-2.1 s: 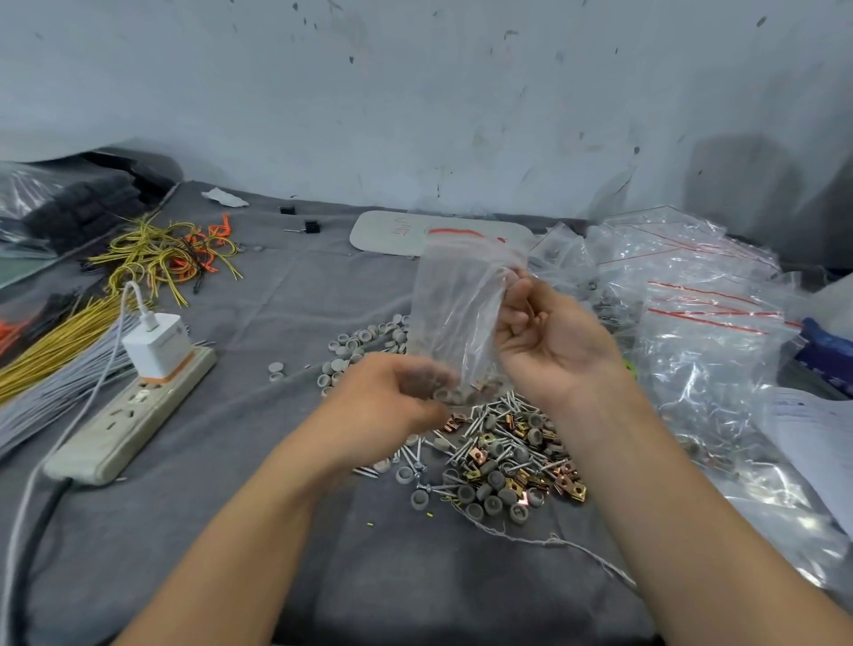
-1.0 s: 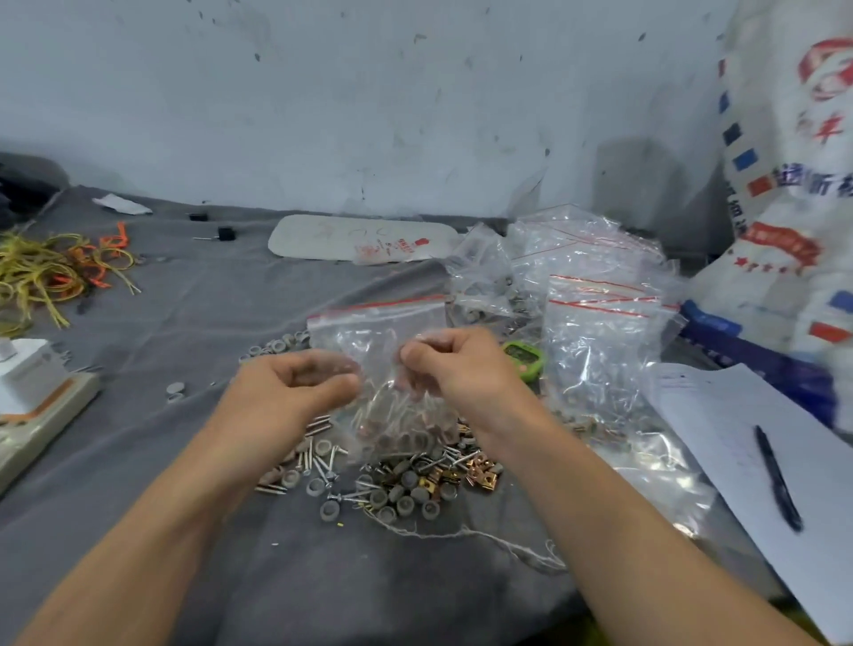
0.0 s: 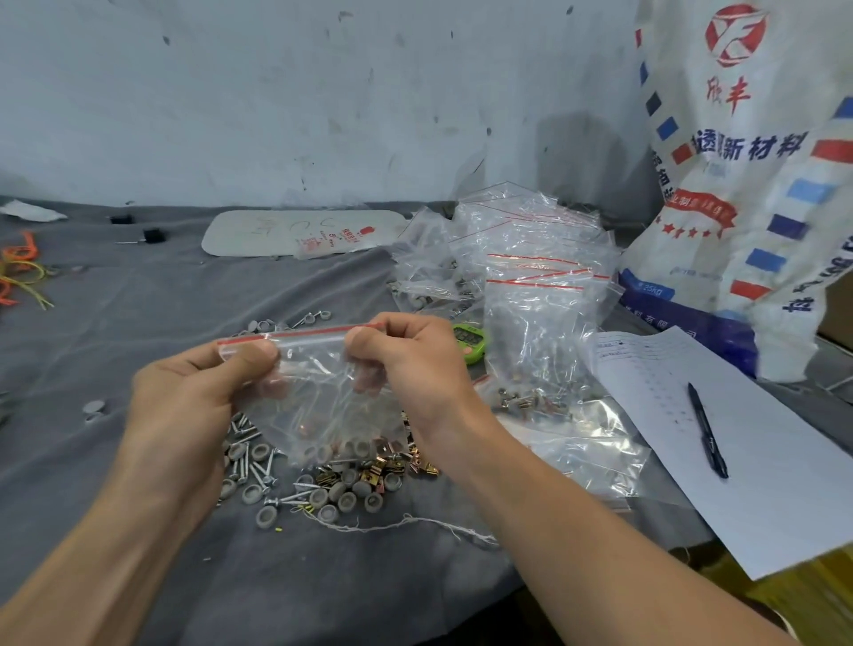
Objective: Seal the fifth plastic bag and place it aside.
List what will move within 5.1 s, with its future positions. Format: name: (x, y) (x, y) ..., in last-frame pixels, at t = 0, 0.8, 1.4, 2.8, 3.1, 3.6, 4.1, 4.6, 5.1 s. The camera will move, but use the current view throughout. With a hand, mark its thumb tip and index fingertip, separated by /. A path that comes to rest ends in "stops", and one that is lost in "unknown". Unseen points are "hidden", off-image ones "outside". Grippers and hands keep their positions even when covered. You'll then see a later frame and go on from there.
clear zip bag with red seal, filled with hardware: (317, 396) (324, 408) (386, 401) (468, 233) (474, 270) (472, 277) (520, 303) (545, 343) (554, 314)
left hand: (274, 350)/(283, 350) (308, 352)/(315, 353) (349, 302)/(375, 321) (456, 225)/(466, 236) (483, 310)/(468, 296) (470, 342)/(453, 287) (500, 322)/(484, 302) (542, 387)/(532, 369) (535, 407)/(501, 340)
right hand: (344, 346)/(349, 357) (322, 356)/(318, 365) (382, 342)/(374, 351) (518, 274)/(488, 314) (505, 271)/(496, 315) (507, 292)/(503, 306) (545, 342)/(539, 323) (572, 326)/(581, 324) (537, 368)/(517, 341)

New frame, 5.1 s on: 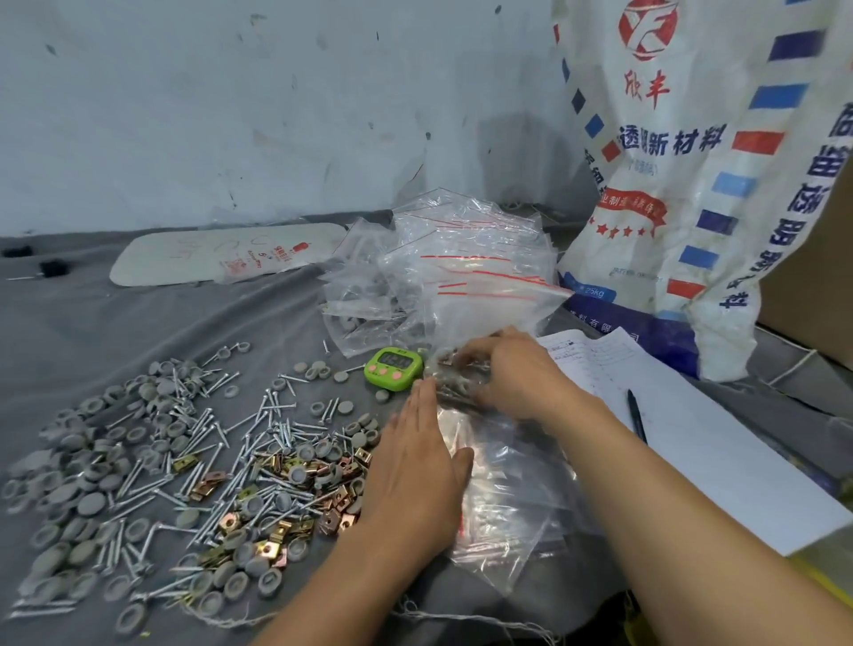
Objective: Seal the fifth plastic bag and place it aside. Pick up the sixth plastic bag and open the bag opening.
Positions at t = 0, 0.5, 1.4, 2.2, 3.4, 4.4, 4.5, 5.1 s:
clear zip bag with red seal, filled with hardware: (486, 329) (483, 280) (474, 255) (476, 297) (474, 301) (477, 319) stops
clear zip bag with red seal: hidden hidden hidden hidden (464, 454) (273, 407) (196, 438) (162, 438)
left hand: (467, 436)/(426, 365) (465, 440)/(465, 420) (466, 439)/(464, 413) (457, 435)/(461, 425) (430, 469)/(435, 470) (234, 343)/(275, 348) (148, 377)/(232, 361) (68, 467)/(105, 440)
right hand: (472, 389)/(451, 361) (454, 315)/(439, 312) (472, 302)/(450, 255) (493, 387)/(469, 345) (465, 342)/(471, 308) (312, 382)/(295, 379) (270, 384)/(252, 379) (280, 381)/(291, 366)

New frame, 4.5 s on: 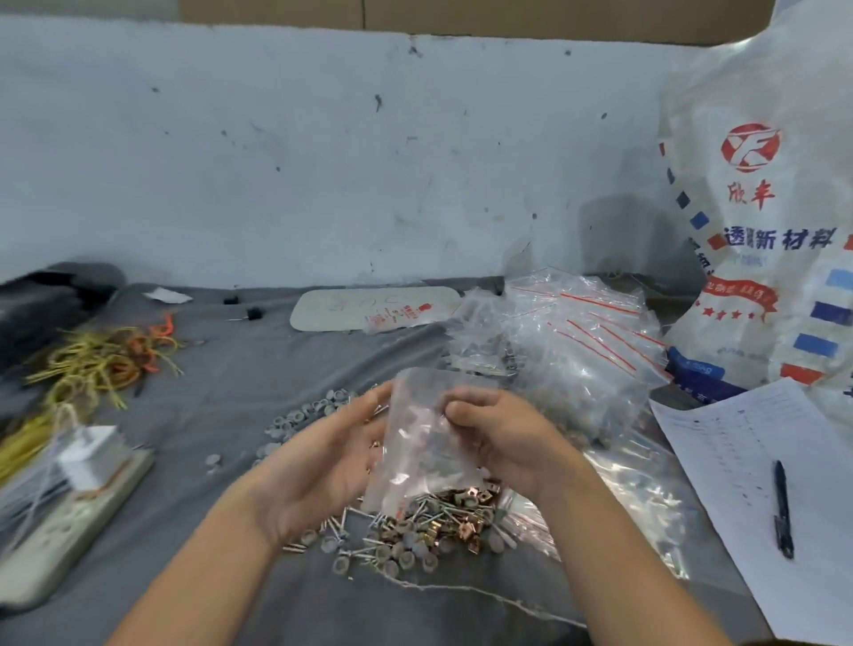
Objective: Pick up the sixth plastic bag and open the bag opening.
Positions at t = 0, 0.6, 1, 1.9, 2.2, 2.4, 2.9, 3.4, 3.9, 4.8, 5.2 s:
clear zip bag with red seal: (420, 442) (371, 443) (336, 491) (341, 499) (323, 451) (327, 438) (312, 443) (322, 413) (311, 411) (277, 463) (255, 468)
left hand: (397, 401)/(423, 397) (325, 452)/(335, 439) (354, 447)/(334, 454) (339, 475)/(311, 485) (307, 430)/(290, 446) (324, 451)/(321, 476) (316, 452)/(305, 461) (337, 463)/(313, 473) (322, 458)/(307, 464) (322, 552)/(359, 413) (278, 488)/(290, 425)
right hand: (440, 416)/(435, 410) (431, 416)/(437, 405) (318, 480)/(328, 466) (348, 471)/(334, 462) (369, 422)/(358, 421) (368, 419)/(358, 415) (336, 462)/(318, 462) (353, 441)/(346, 414) (324, 441)/(316, 417) (306, 485)/(280, 456) (361, 451)/(335, 448)

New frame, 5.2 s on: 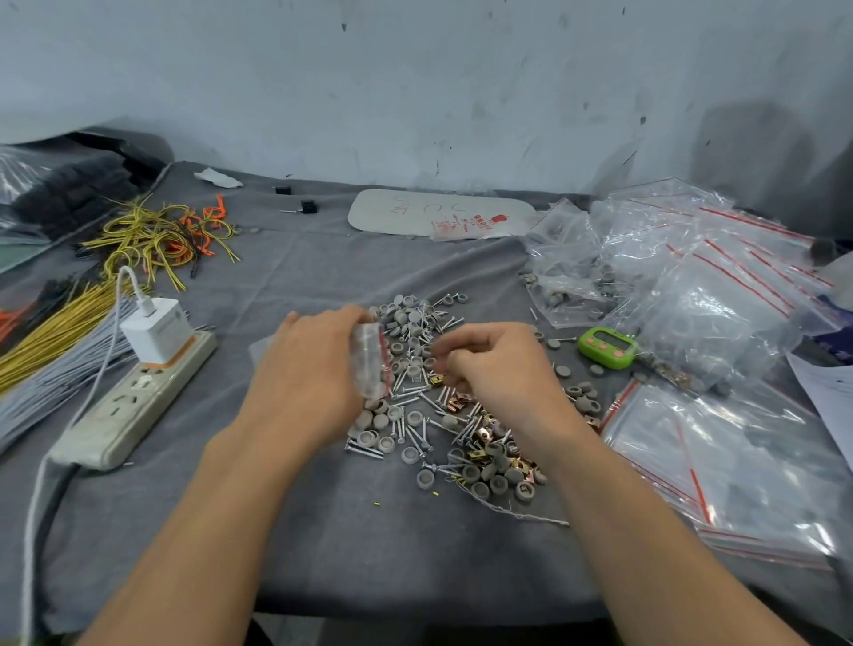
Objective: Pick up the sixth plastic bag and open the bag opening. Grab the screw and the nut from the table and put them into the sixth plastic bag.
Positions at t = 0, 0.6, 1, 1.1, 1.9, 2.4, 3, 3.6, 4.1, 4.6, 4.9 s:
clear zip bag with red seal: (340, 362) (356, 384) (374, 377) (377, 363) (294, 296) (372, 374) (354, 362) (380, 370) (371, 365) (377, 362) (386, 365)
left hand: (359, 388)/(374, 321) (376, 433)/(375, 333) (423, 421)/(427, 338) (419, 400)/(409, 327) (356, 320)/(313, 235) (411, 408)/(413, 325) (395, 374)/(374, 299) (417, 407)/(412, 325) (403, 390)/(390, 307) (406, 399)/(398, 312) (422, 402)/(415, 319)
right hand: (455, 361)/(428, 353) (434, 391)/(433, 392) (404, 360)/(382, 356) (427, 331)/(402, 318) (433, 397)/(432, 405) (406, 375)/(388, 355) (437, 413)/(432, 412) (402, 364)/(390, 355) (448, 396)/(454, 389) (439, 316)/(435, 321) (389, 366)/(384, 356)

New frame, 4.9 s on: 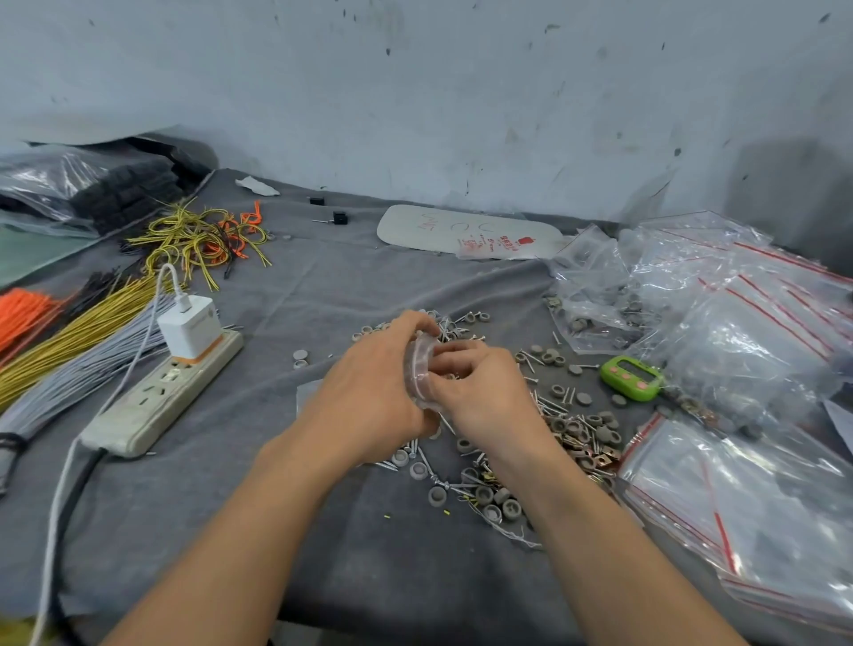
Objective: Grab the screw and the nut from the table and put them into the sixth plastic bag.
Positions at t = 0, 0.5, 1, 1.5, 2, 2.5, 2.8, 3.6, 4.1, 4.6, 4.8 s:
clear zip bag with red seal: (407, 377) (390, 368) (393, 367) (394, 365) (323, 315) (392, 382) (366, 400) (371, 349) (324, 314) (400, 383) (377, 353)
left hand: (440, 418)/(439, 334) (427, 390)/(414, 314) (427, 390)/(415, 315) (432, 382)/(413, 318) (349, 291)/(288, 234) (397, 412)/(422, 345) (421, 454)/(428, 335) (412, 364)/(396, 310) (359, 330)/(334, 257) (423, 419)/(441, 332) (405, 385)/(405, 307)
right hand: (409, 379)/(405, 368) (507, 408)/(497, 401) (492, 332)/(477, 322) (475, 315)/(459, 305) (437, 427)/(432, 432) (464, 427)/(457, 415) (450, 428)/(461, 415) (473, 351)/(459, 348) (434, 418)/(435, 420) (415, 370)/(401, 370) (460, 357)/(453, 370)

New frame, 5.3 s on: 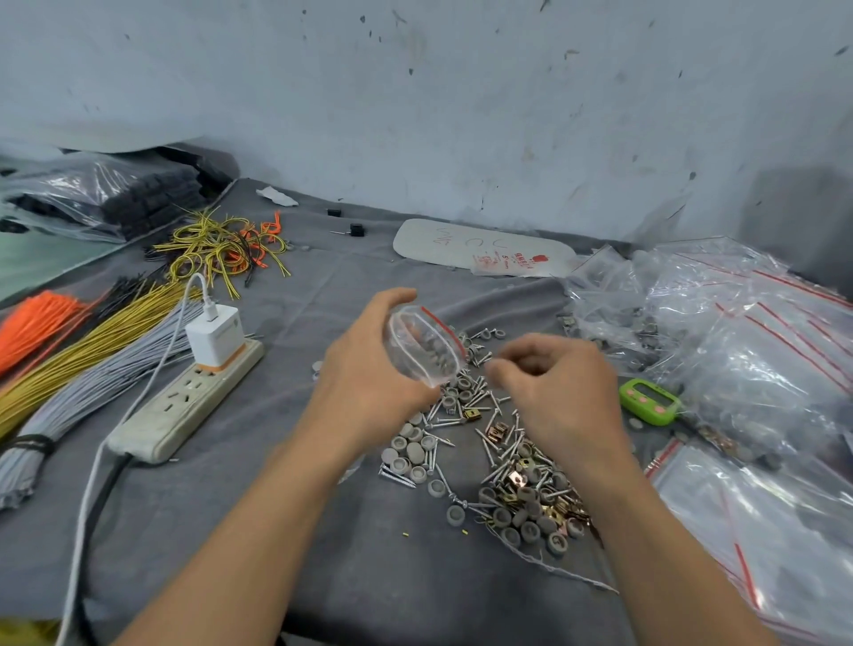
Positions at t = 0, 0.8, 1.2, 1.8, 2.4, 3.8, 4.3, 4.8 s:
clear zip bag with red seal: (407, 366) (349, 322) (401, 368) (408, 364) (379, 353) (383, 365) (381, 365) (345, 336)
left hand: (441, 391)/(423, 296) (382, 323)/(318, 235) (397, 388)/(397, 275) (452, 388)/(411, 272) (377, 371)/(372, 259) (423, 383)/(412, 315) (409, 389)/(410, 330) (359, 354)/(361, 305)
right hand: (482, 367)/(485, 368) (420, 452)/(413, 450) (444, 412)/(431, 407) (486, 367)/(476, 356) (447, 451)/(439, 457) (459, 354)/(462, 352) (481, 365)/(464, 359) (423, 458)/(424, 465)

